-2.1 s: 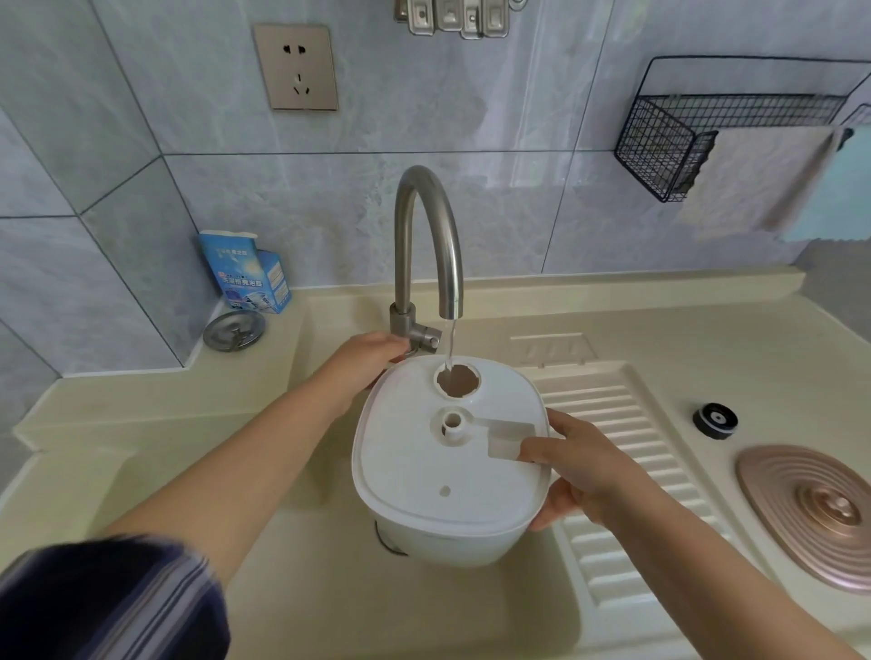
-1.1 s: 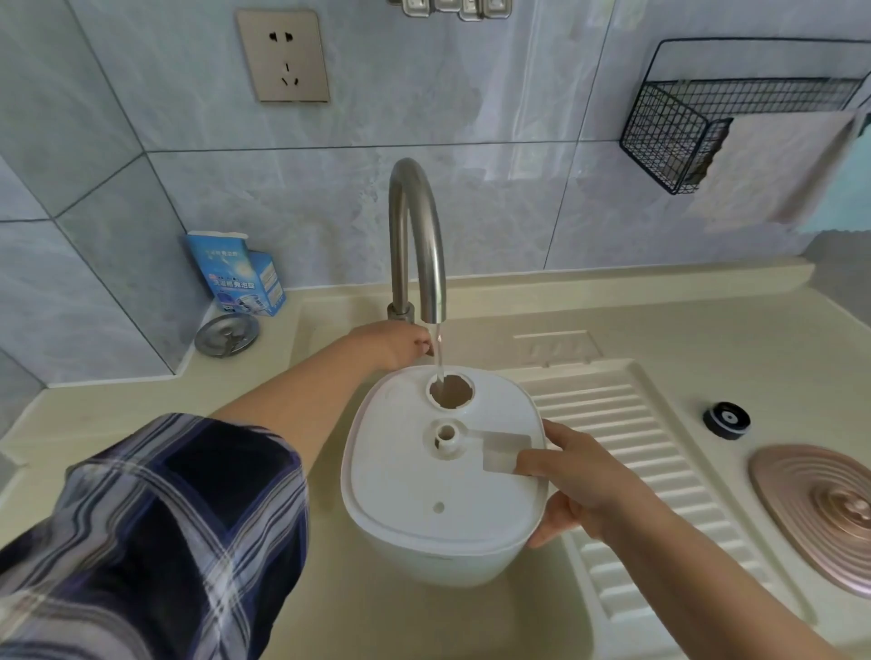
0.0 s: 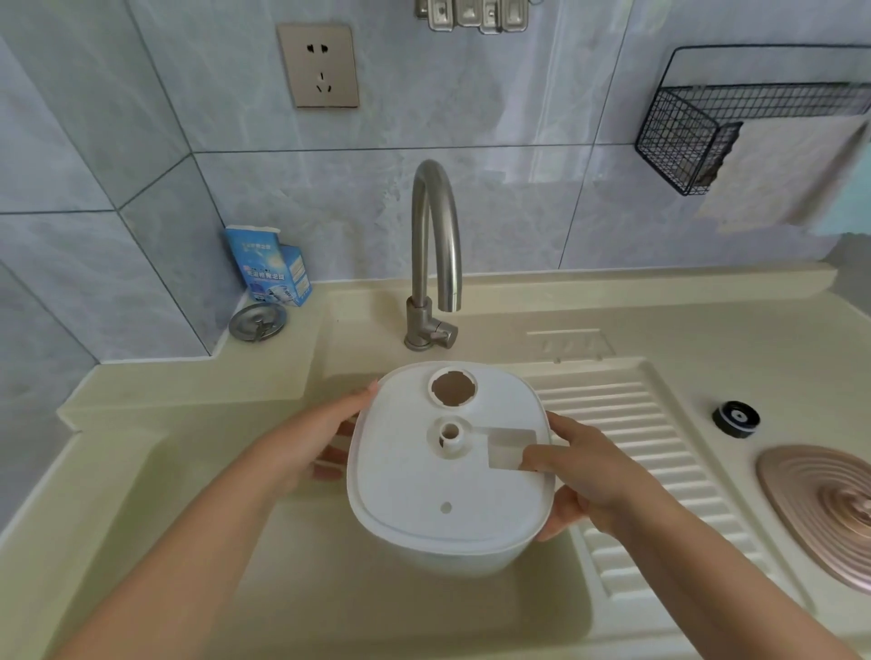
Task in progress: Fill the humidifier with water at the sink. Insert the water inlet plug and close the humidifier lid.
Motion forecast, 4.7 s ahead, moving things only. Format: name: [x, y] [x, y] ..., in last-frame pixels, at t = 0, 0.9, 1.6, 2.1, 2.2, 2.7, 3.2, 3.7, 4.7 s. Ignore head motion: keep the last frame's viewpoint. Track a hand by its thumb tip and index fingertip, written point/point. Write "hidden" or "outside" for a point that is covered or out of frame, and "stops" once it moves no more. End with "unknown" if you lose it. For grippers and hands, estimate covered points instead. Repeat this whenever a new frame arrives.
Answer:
white humidifier water tank: [449, 465] [636, 469] [775, 521] [758, 539] [761, 541] [774, 539] stops
black water inlet plug: [736, 419] [736, 419] [736, 419] [736, 419] [736, 419] [741, 418] [721, 410] [744, 394] [705, 403]
left hand: [381, 388]/[384, 425] [587, 440]/[547, 435] [735, 488]/[671, 484] [718, 515]/[661, 499] [713, 513]/[658, 496] [714, 507]/[658, 492] [713, 504]/[651, 488] [712, 506]/[657, 493] [707, 507]/[649, 498]
right hand: [524, 470]/[509, 417] [717, 458]/[686, 420] [857, 507]/[795, 468] [820, 502]/[782, 481] [830, 490]/[778, 471] [761, 425]/[777, 435] [718, 428]/[742, 412] [750, 404]/[759, 402] [724, 445]/[675, 392]

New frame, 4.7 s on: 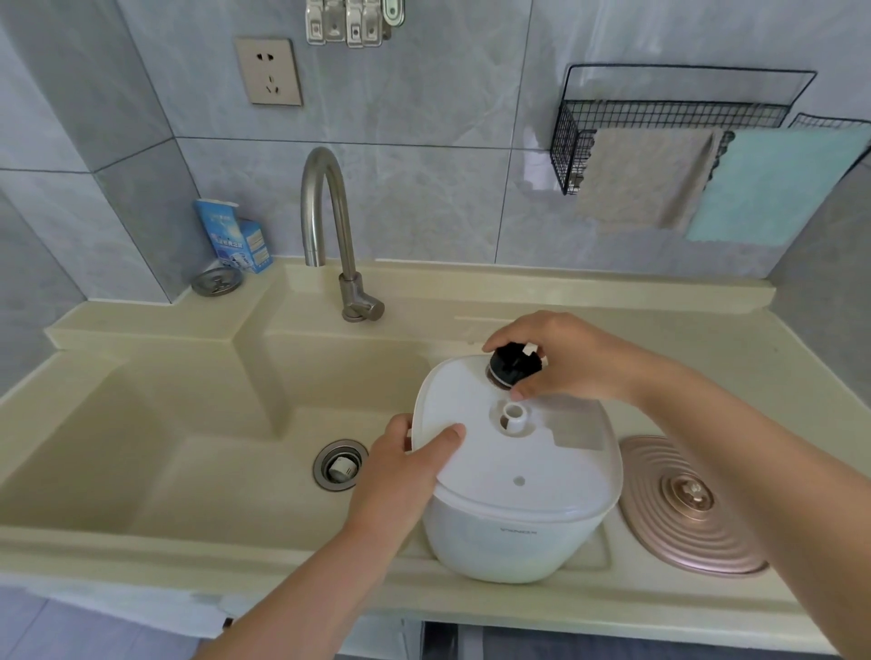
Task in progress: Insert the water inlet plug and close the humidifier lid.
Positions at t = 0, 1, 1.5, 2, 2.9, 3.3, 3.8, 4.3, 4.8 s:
white humidifier water tank: [517, 467] [516, 466] [516, 467] [516, 467] [515, 470] [516, 469] [489, 462] [443, 449] [408, 438]
black water inlet plug: [514, 363] [510, 368] [508, 369] [509, 368] [509, 367] [510, 368] [481, 361] [395, 358] [322, 369]
left hand: [458, 429]/[438, 429] [459, 429]/[439, 428] [459, 427]/[439, 429] [462, 426]/[440, 427] [462, 424]/[441, 427] [457, 426]/[441, 426] [423, 429]/[419, 420] [351, 438]/[380, 436] [317, 449]/[336, 437]
right hand: [512, 394]/[481, 347] [534, 379]/[476, 360] [524, 386]/[475, 371] [519, 387]/[481, 356] [510, 363]/[504, 329] [599, 433]/[577, 452] [568, 472]/[546, 482] [524, 442]/[499, 439] [455, 449]/[469, 404]

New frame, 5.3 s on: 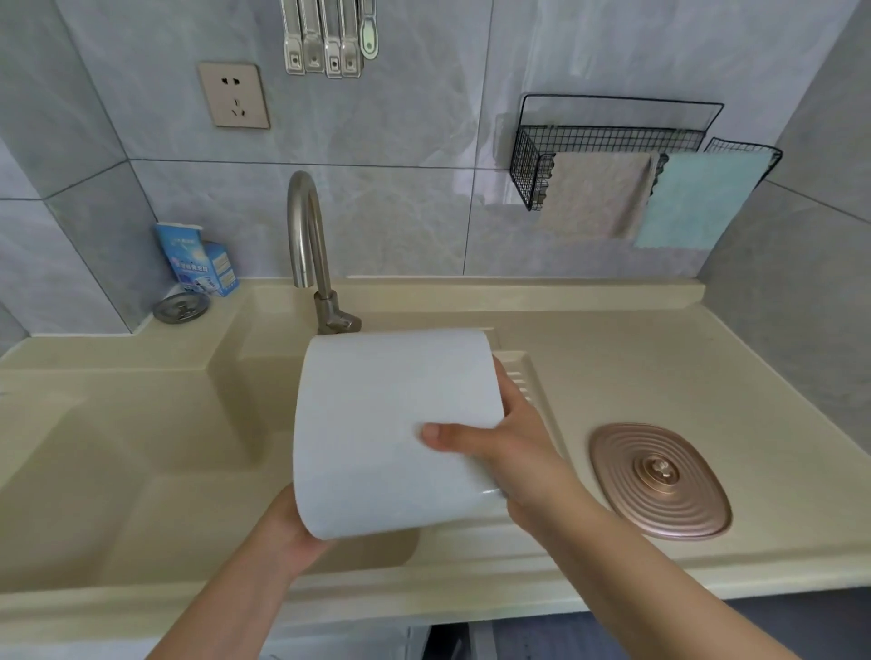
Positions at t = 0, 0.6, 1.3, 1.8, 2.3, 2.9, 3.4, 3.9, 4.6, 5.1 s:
white humidifier water tank: [399, 431] [455, 427] [507, 442] [508, 452] [503, 453] [511, 454] stops
rose-gold ribbed humidifier lid: [659, 478] [659, 478] [659, 478] [659, 478] [659, 478] [659, 478] [659, 478] [658, 479] [673, 476] [651, 358]
left hand: [337, 466]/[356, 463] [363, 394]/[380, 408] [458, 388]/[450, 391] [457, 392]/[455, 395] [456, 394]/[455, 391] [480, 410]/[465, 394] [483, 411]/[480, 390] [474, 409]/[480, 394] [484, 411]/[482, 395] [484, 400]/[481, 378]
right hand: [423, 444]/[448, 358] [430, 494]/[459, 342] [467, 488]/[478, 372] [436, 478]/[475, 390] [542, 413]/[547, 404] [567, 422]/[577, 428] [649, 458]/[648, 472] [733, 507]/[734, 511] [720, 488]/[715, 489] [720, 388]/[717, 385]

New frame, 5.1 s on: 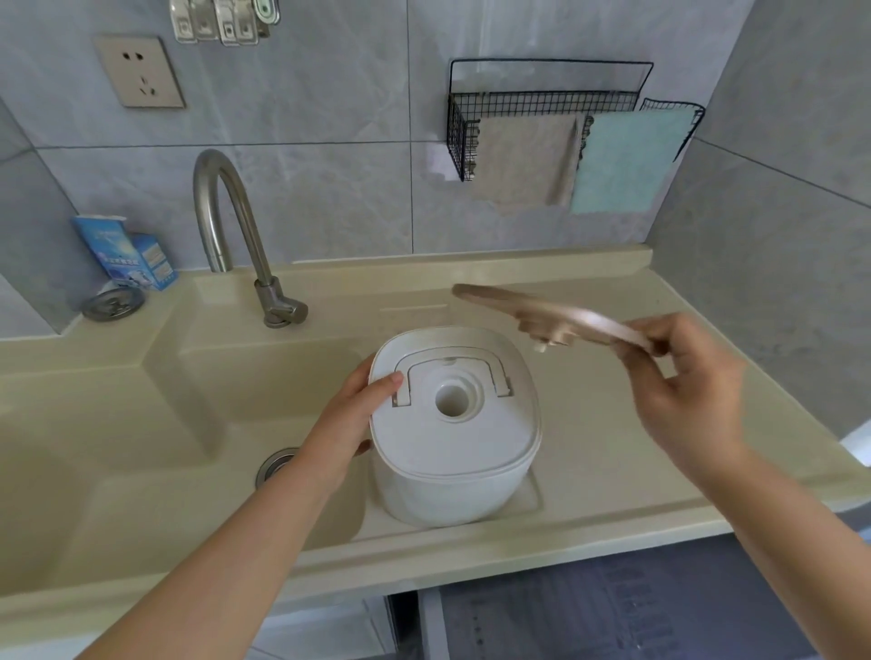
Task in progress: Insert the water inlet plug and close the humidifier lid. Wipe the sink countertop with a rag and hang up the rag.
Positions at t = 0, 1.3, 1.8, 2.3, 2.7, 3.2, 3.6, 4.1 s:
rose-gold ribbed humidifier lid: [554, 317] [453, 385] [455, 398] stops
left hand: [404, 373]/[405, 352] [400, 444]/[383, 401] [408, 457]/[379, 436] [426, 439]/[383, 332] [461, 445]/[441, 349] [462, 448]/[447, 348] stops
right hand: [623, 342]/[618, 338] [533, 378]/[504, 351] [537, 385]/[503, 355] [554, 380]/[497, 357] [547, 316]/[530, 307] [587, 140]/[619, 122] [612, 126]/[658, 102] [649, 99]/[649, 111]

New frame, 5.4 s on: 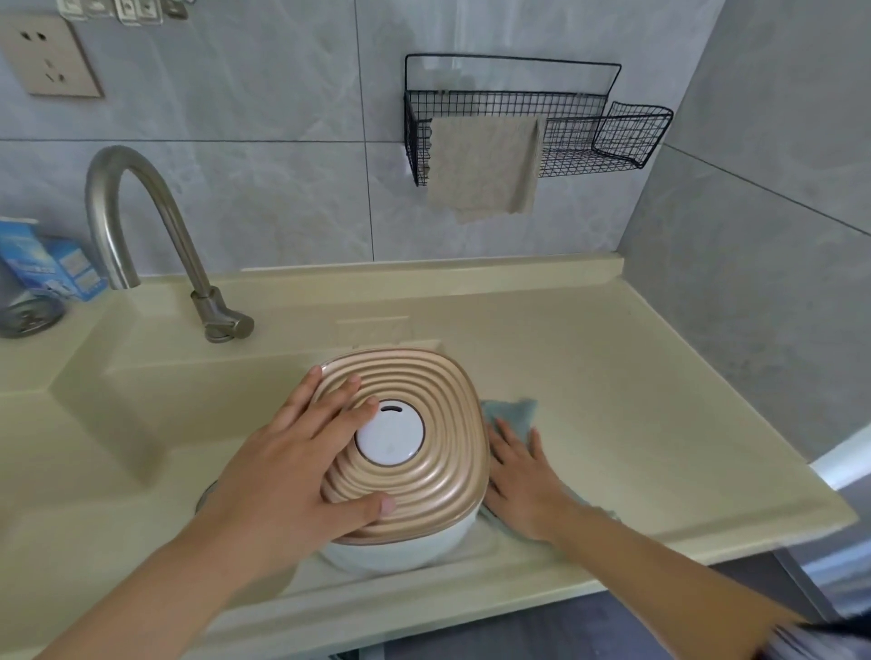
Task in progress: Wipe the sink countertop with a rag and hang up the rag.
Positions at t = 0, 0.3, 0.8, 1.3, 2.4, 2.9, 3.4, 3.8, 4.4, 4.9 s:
white humidifier water tank: [401, 474] [401, 474] [401, 474] [401, 474] [401, 474] [406, 469] [427, 457] [497, 434] [596, 427] [592, 425]
rose-gold ribbed humidifier lid: [395, 438] [395, 438] [395, 438] [395, 438] [395, 438] [396, 438] [421, 430] [503, 406] [614, 400] [617, 398]
light blue rag: [531, 463] [603, 417] [553, 475] [488, 438] [290, 533] [303, 572] [303, 468] [381, 438] [491, 453] [391, 460]
left hand: [390, 505]/[381, 394] [393, 503]/[382, 396] [395, 503]/[380, 394] [399, 508]/[366, 376] [302, 530]/[315, 500] [298, 494]/[338, 483] [325, 427]/[359, 432] [393, 405]/[428, 412] [493, 421]/[500, 432] [408, 436]/[400, 421]
right hand: [474, 478]/[470, 431] [580, 405]/[598, 387] [525, 477]/[511, 449] [433, 356]/[421, 378] [438, 393]/[455, 343] [444, 392]/[431, 380] [469, 426]/[446, 430] [564, 375]/[527, 386] [658, 350]/[620, 365] [653, 349]/[622, 366]

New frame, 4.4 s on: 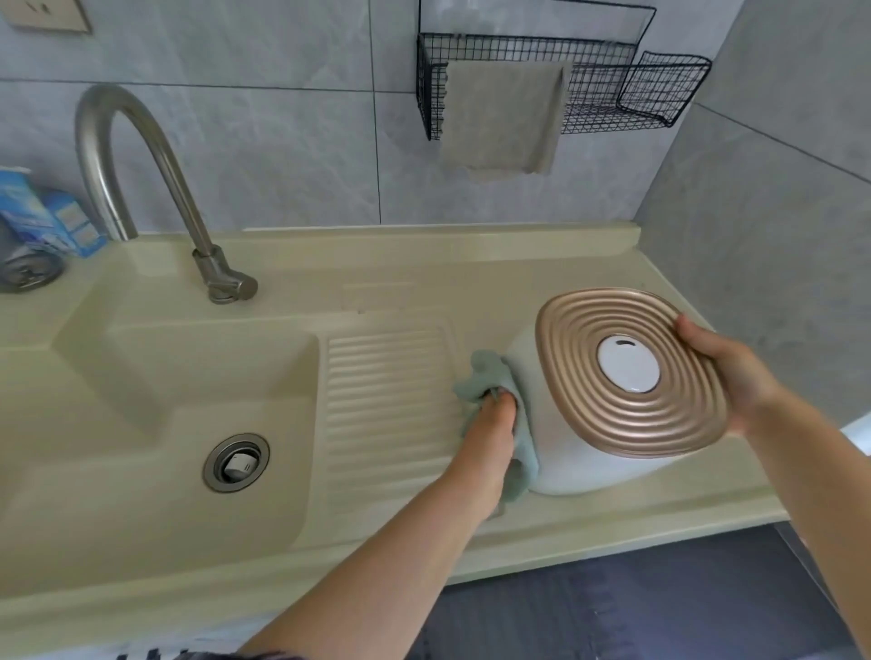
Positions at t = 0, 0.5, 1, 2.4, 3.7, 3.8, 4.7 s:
light blue rag: [501, 419] [396, 421] [387, 471] [373, 386] [511, 230] [531, 219] [632, 95]
left hand: [502, 388]/[508, 400] [416, 401]/[407, 386] [426, 503]/[415, 454] [409, 386]/[388, 351] [532, 160]/[529, 157] [557, 143]/[554, 144] [580, 8]/outside
right hand: [678, 320]/[637, 334] [673, 319]/[638, 336] [670, 320]/[637, 333] [670, 327]/[629, 339] [562, 167]/[537, 215] [572, 145]/[527, 190] outside

